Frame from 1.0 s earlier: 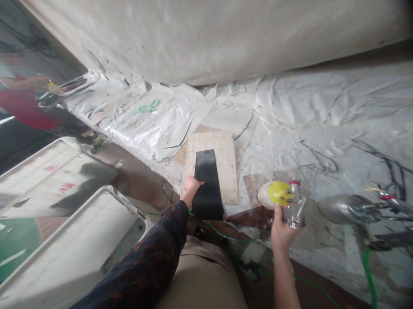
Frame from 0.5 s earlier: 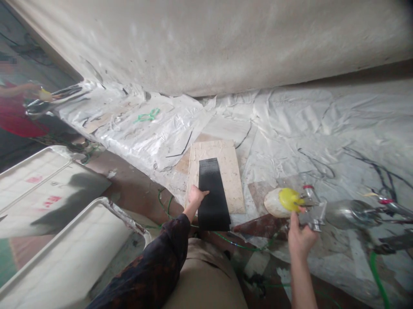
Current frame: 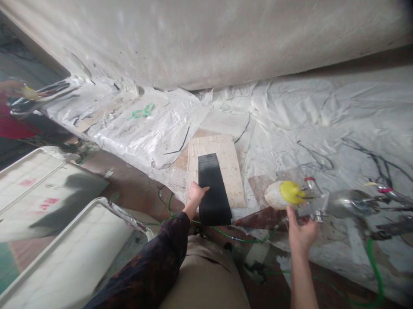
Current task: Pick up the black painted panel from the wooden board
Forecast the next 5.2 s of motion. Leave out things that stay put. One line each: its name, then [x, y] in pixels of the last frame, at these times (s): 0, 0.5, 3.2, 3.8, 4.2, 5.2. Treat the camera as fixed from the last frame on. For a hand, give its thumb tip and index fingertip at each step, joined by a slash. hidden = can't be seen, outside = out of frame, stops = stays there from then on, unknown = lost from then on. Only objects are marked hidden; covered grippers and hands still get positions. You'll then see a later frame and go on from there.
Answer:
black curved panel: [213, 190] [212, 189] hidden hidden hidden [136, 241]
spray gun with yellow-lidded cup: [294, 194] [293, 194] [292, 193] [250, 200] [216, 207] [207, 214]
right hand: [287, 210]/[303, 207] [269, 226]/[278, 226] [295, 197]/[302, 198] [258, 201]/[259, 193] [220, 204]/[222, 201] [211, 210]/[213, 208]

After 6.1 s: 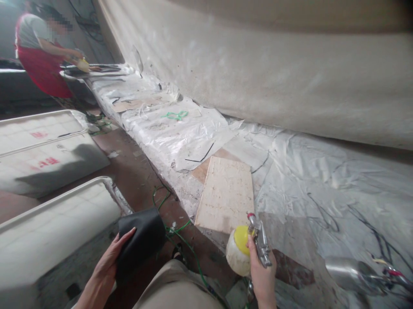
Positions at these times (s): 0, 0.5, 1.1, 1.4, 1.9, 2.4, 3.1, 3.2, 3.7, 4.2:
black curved panel: [141, 241] [146, 239] [148, 243] [149, 244] [150, 246] [147, 251] [147, 255] [147, 257] [138, 269] [129, 262]
spray gun with yellow-lidded cup: [247, 243] [241, 250] [253, 258] [256, 263] [241, 264] [254, 269] [260, 278] [260, 280] [242, 288] [216, 305]
left hand: [137, 232]/[135, 224] [142, 230]/[139, 222] [145, 234]/[142, 226] [146, 235]/[140, 228] [144, 238]/[141, 229] [142, 243]/[138, 236] [144, 245]/[140, 236] [143, 245]/[140, 236] [133, 260]/[128, 251] [122, 255]/[123, 245]
right hand: [249, 240]/[249, 239] [245, 245]/[244, 242] [256, 253]/[256, 251] [258, 257]/[258, 256] [243, 262]/[242, 257] [254, 266]/[254, 261] [262, 275]/[262, 271] [261, 276]/[261, 272] [245, 289]/[244, 282] [219, 306]/[220, 300]

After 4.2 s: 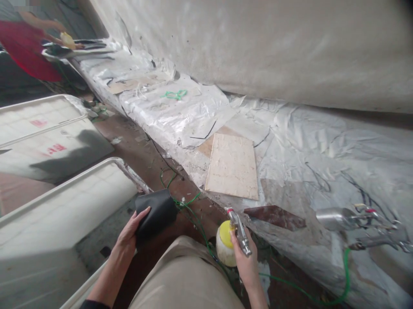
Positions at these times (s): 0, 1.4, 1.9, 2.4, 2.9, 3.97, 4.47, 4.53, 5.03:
black curved panel: [156, 215] [151, 230] [150, 235] [155, 234] [152, 240] [157, 237] stops
spray gun with yellow-lidded cup: [230, 235] [240, 254] [250, 257] [264, 257] [277, 232] [272, 224] [273, 241] [275, 241] [274, 250]
left hand: [150, 210]/[148, 205] [146, 222]/[143, 216] [145, 227]/[140, 221] [150, 226]/[143, 219] [148, 233]/[142, 226] [154, 231]/[143, 227] [156, 228]/[150, 222] [156, 227]/[151, 221] [155, 229]/[145, 223]
right hand: [233, 235]/[233, 233] [242, 252]/[241, 249] [253, 255]/[252, 251] [268, 253]/[266, 250] [282, 225]/[279, 227] [274, 220]/[272, 220] [277, 236]/[276, 238] [279, 237]/[277, 238] [279, 246]/[276, 246]

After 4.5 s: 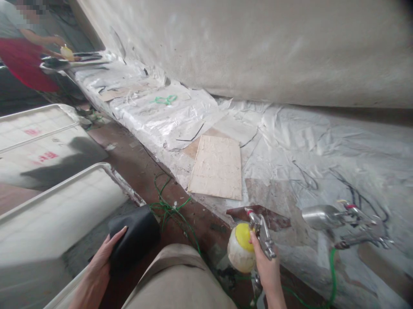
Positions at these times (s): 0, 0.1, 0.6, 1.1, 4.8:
spray gun with yellow-lidded cup: [248, 239] [249, 239] [248, 249] [230, 242] [250, 223]
left hand: [130, 230]/[126, 225] [130, 230]/[127, 224] [128, 231]/[121, 226] [125, 233]/[113, 231] [128, 236]/[117, 234]
right hand: [251, 234]/[251, 237] [252, 235]/[253, 237] [251, 244]/[252, 245] [232, 238]/[232, 233] [253, 216]/[254, 216]

